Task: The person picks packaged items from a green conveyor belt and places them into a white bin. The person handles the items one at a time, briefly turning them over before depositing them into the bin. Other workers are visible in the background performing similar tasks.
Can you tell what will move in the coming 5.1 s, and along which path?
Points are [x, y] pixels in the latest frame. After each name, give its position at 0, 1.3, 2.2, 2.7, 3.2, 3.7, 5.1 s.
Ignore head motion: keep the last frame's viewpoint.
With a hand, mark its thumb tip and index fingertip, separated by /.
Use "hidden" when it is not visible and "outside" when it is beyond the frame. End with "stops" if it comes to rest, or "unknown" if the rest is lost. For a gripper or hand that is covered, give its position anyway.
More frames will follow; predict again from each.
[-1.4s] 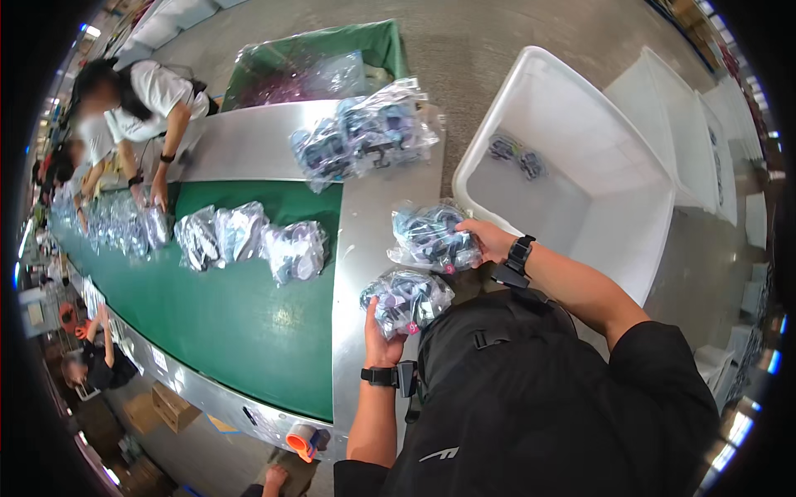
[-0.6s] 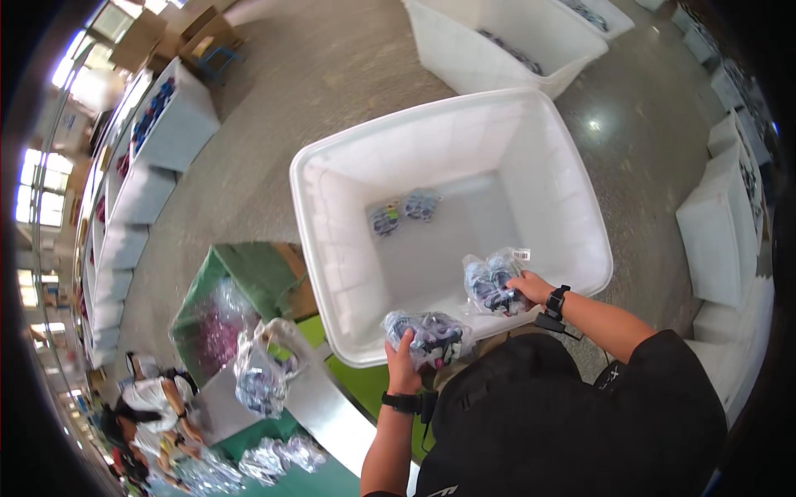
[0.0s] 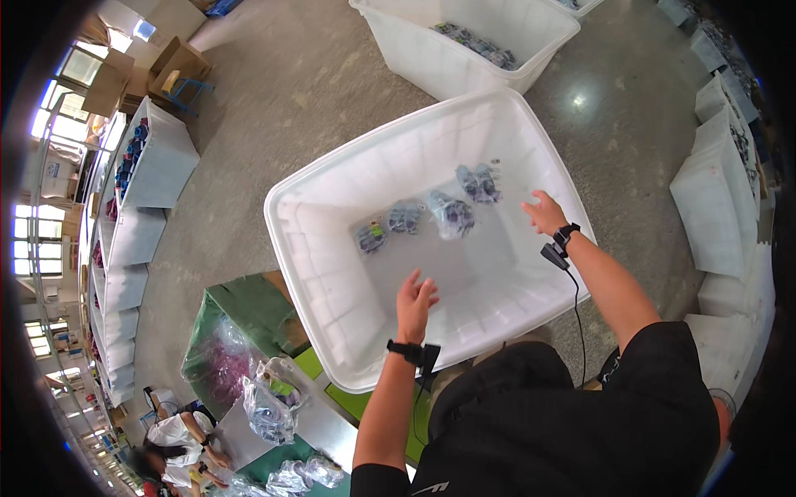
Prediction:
bagged blue shoes with green tag: [323, 471] [323, 471] [354, 491] [401, 480] [408, 460] [419, 473] [387, 476]
bagged light blue shoes: [295, 477] [295, 477] [295, 477] [295, 477] [315, 446] [353, 487] [361, 447]
left hand: [429, 282]/[417, 273] [377, 483]/[377, 478] [422, 491]/[423, 486] [410, 486]/[420, 489] [419, 468]/[427, 477] [425, 482]/[431, 487] outside/[370, 487]
right hand: [521, 206]/[533, 194] [352, 413]/[353, 404] [362, 470]/[349, 475] [341, 461]/[331, 458] [316, 429]/[306, 422] [356, 460]/[353, 469] [346, 446]/[348, 436]

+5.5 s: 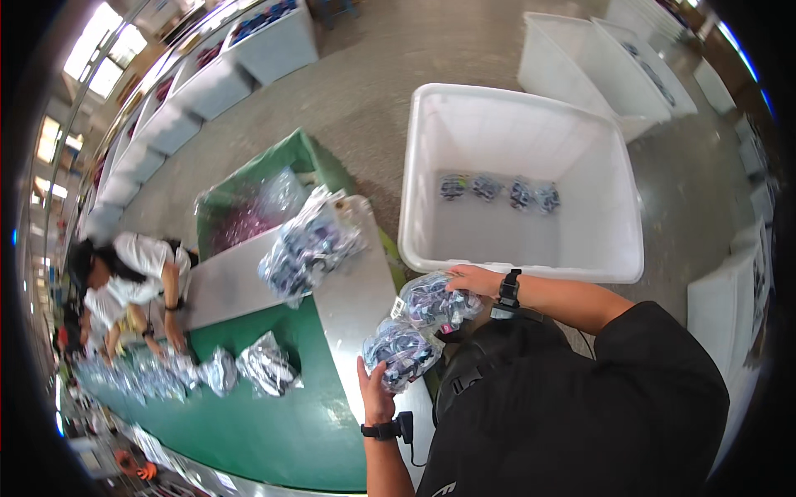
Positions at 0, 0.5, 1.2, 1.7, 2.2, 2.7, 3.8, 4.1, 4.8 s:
bagged blue shoes with green tag: [402, 352] [453, 295] [553, 217] stops
bagged light blue shoes: [439, 301] [507, 264] [531, 215] stops
bagged black and red shoes: [267, 364] [267, 364] [267, 364] [267, 364] [267, 364] [301, 355] [376, 413] [381, 412] [369, 431]
bagged light blue shoes: [219, 370] [219, 370] [219, 370] [219, 370] [219, 370] [219, 370] [219, 370] [219, 370] [255, 364]
left hand: [381, 365]/[362, 355] [477, 268]/[451, 255] [459, 301]/[449, 297] [399, 390]/[394, 386] [410, 431]/[410, 427] [420, 435]/[420, 432] [408, 411]/[399, 418] [403, 420]/[393, 427] [398, 437]/[390, 440]
right hand: [445, 287]/[442, 278] [538, 243]/[539, 234] [563, 237]/[565, 233] [443, 256]/[441, 252] [322, 326]/[324, 315] [306, 342]/[296, 319] [363, 394]/[355, 392] [280, 349]/[276, 337] [277, 349]/[262, 329]

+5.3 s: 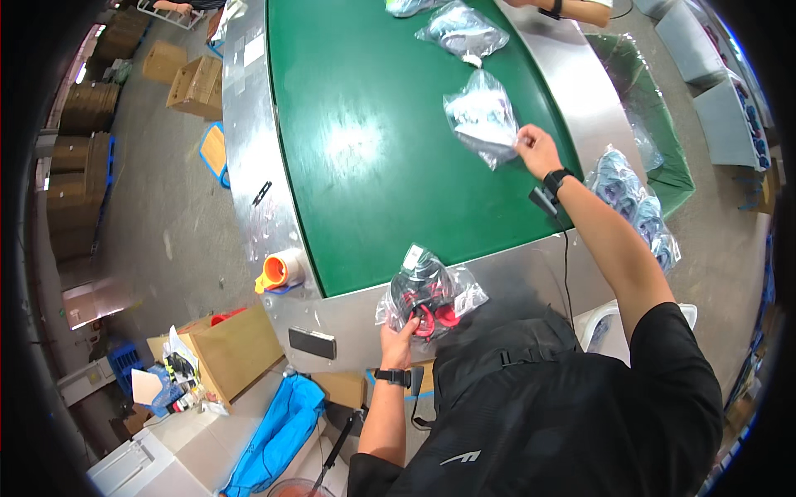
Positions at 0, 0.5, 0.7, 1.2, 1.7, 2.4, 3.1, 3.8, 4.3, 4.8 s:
bagged black and red shoes: [427, 296] [415, 316] [415, 315] [411, 309] [421, 290] [589, 379] [556, 492] outside outside outside
bagged light blue shoes: [483, 118] [522, 220] [515, 233] [498, 220] [529, 287] [590, 361] [590, 361] [590, 361] hidden hidden
left hand: [418, 321]/[404, 300] [404, 336]/[391, 318] [401, 335]/[390, 316] [394, 328]/[389, 314] [396, 296]/[403, 286] [585, 373]/[586, 361] [572, 467]/[561, 466] outside outside outside
right hand: [515, 147]/[520, 141] [551, 264]/[546, 266] [551, 260]/[557, 246] [523, 245]/[535, 236] [573, 336]/[582, 322] [591, 414]/[590, 408] [548, 485]/[544, 467] outside outside outside

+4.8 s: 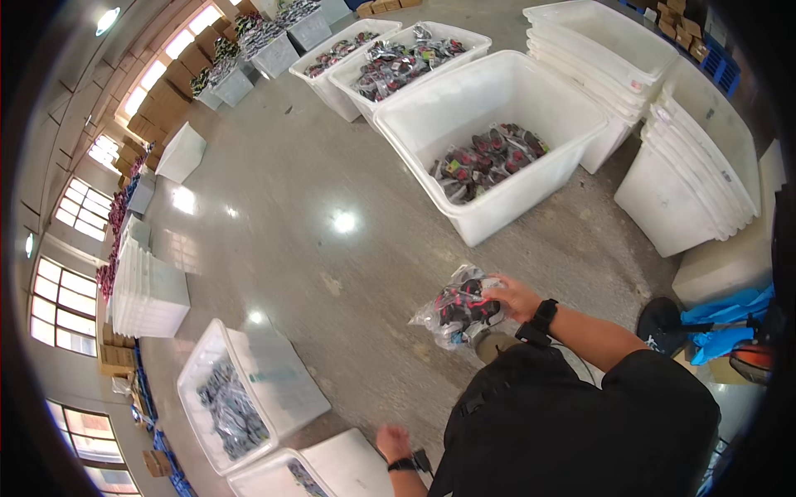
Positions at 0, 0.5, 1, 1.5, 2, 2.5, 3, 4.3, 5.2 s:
bagged black and red shoes: [463, 308] [359, 236] [324, 201] [312, 47] hidden hidden hidden hidden hidden
left hand: [385, 426]/[391, 428] [385, 413]/[391, 417] [280, 311]/[285, 313] [322, 306]/[328, 307] [360, 311]/[366, 314] [509, 322]/[510, 322] [561, 326]/[559, 324] [670, 464]/[668, 460] outside
right hand: [484, 293]/[481, 279] [365, 222]/[377, 212] [326, 186]/[339, 182] [325, 43]/[324, 47] [305, 198]/[312, 197] [335, 256]/[337, 254] [371, 389]/[372, 385] outside outside

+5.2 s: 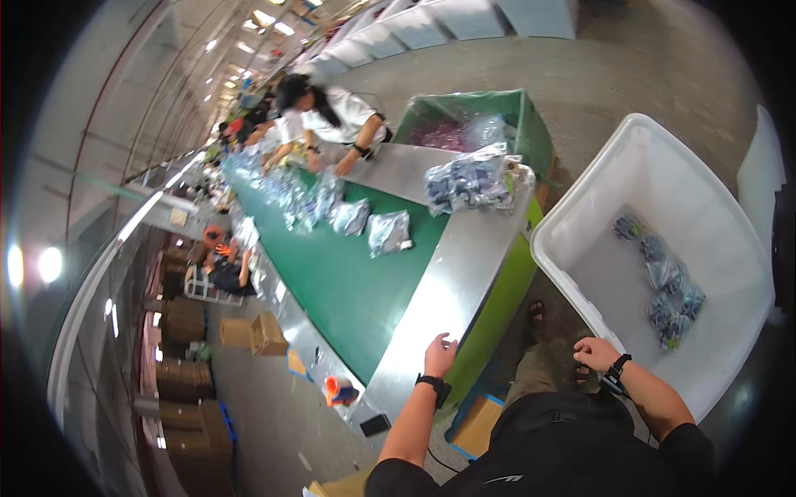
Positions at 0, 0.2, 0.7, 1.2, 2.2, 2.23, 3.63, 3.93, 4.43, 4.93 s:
bagged blue-purple shoes: [389, 232] [389, 232] [389, 232] [389, 232] [389, 232] [389, 232] [422, 255] [439, 280] [480, 298] [536, 300]
blue stool with wooden seat: [476, 425] [476, 425] [476, 425] [491, 422] [534, 364] [534, 364] hidden hidden hidden hidden
left hand: [455, 343]/[446, 335] [458, 305]/[451, 291] [456, 297]/[451, 272] [446, 297]/[440, 270] [459, 293]/[452, 268] [461, 292]/[454, 269] [409, 269]/[400, 256] [411, 288]/[412, 276] [454, 301]/[469, 298] [492, 311]/[502, 297]
right hand: [576, 357]/[578, 350] [571, 353]/[575, 347] [575, 330]/[591, 310] [504, 401]/[506, 405] [577, 335]/[587, 317] [587, 334]/[599, 315] [584, 375]/[600, 366] [548, 339]/[559, 319] [476, 323]/[471, 308] [559, 323]/[563, 311]

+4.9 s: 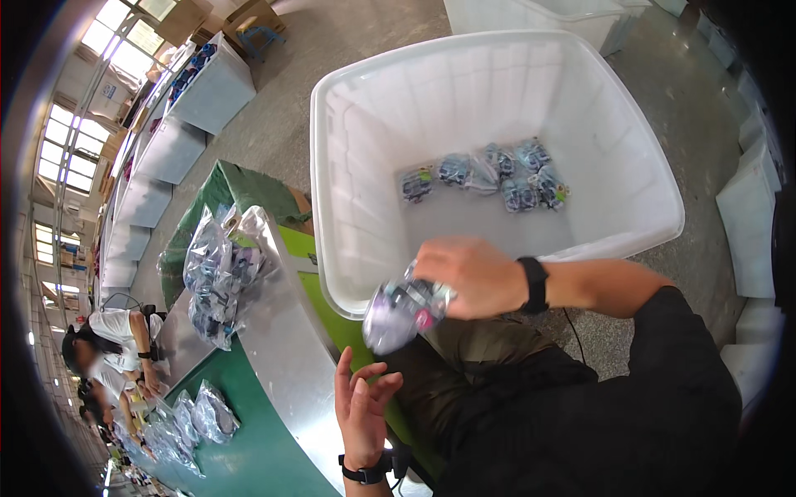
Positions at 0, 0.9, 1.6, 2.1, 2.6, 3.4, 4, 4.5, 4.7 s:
bagged blue-purple shoes: [405, 311] [485, 210] stops
bagged blue shoes with green tag: [215, 414] [215, 414] [227, 408] [228, 409] [272, 416] [283, 409] [329, 426] [355, 424] [362, 426]
left hand: [358, 380]/[355, 354] [297, 427]/[294, 418] [227, 417]/[220, 430] [256, 414]/[257, 422] [283, 448]/[279, 443] [296, 429]/[265, 422] [349, 428]/[309, 421] [385, 420]/[333, 406] [400, 419]/[347, 399]
right hand: [439, 296]/[424, 281] [504, 280]/[496, 262] [507, 266]/[506, 258] [506, 255]/[505, 249] [498, 265]/[497, 260] [485, 281]/[483, 267] [376, 405]/[358, 380] [380, 388]/[350, 367] [399, 388]/[364, 370]

